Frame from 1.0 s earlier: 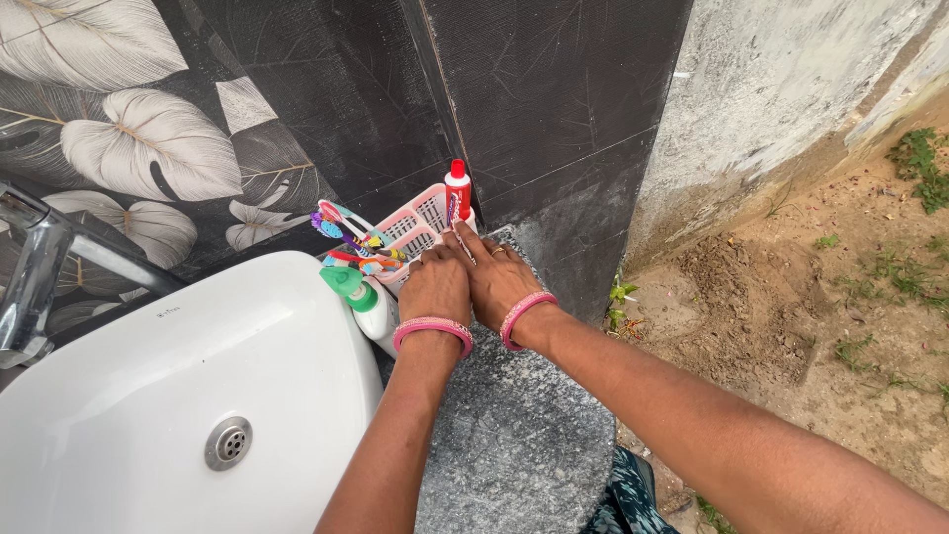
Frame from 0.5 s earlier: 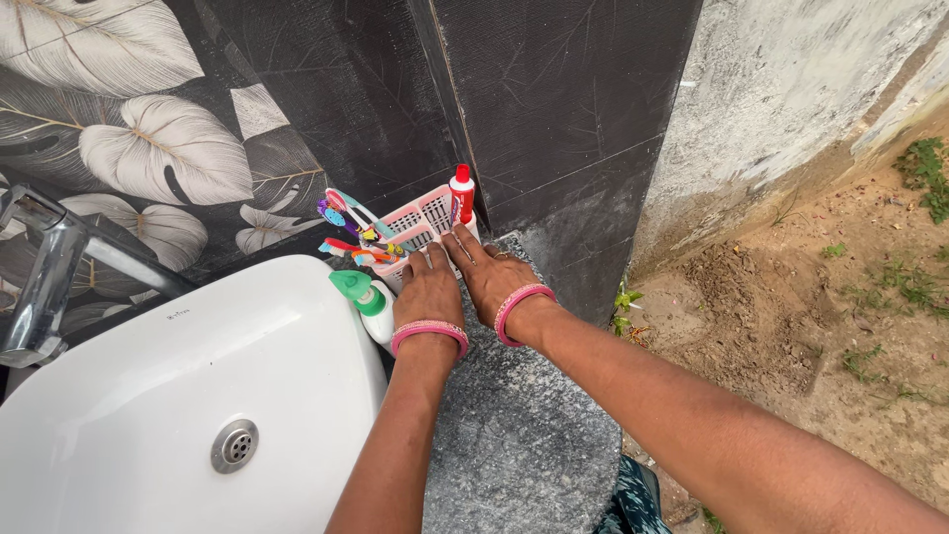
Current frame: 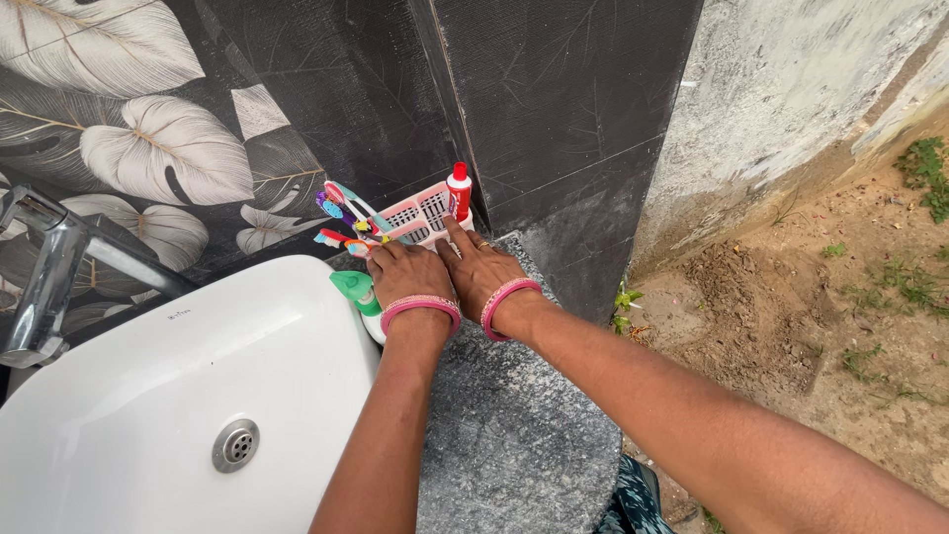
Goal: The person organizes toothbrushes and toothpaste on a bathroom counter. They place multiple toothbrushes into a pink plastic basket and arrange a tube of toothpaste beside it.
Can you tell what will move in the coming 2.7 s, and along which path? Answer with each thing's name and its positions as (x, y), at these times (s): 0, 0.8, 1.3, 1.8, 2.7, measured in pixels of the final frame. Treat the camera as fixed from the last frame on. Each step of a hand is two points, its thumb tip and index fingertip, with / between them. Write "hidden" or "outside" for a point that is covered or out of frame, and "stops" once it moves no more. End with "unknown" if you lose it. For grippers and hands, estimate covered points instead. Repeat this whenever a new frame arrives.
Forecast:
white soap bottle with green pump: (368, 309) (368, 309) (397, 321) (427, 334) (400, 334)
left hand: (429, 270)/(412, 252) (415, 307)/(367, 238) (403, 304)/(394, 259) (420, 312)/(406, 271) (359, 317)/(372, 286)
right hand: (464, 282)/(437, 232) (413, 304)/(399, 259) (418, 320)/(406, 262) (430, 320)/(420, 282) (422, 316)/(417, 261)

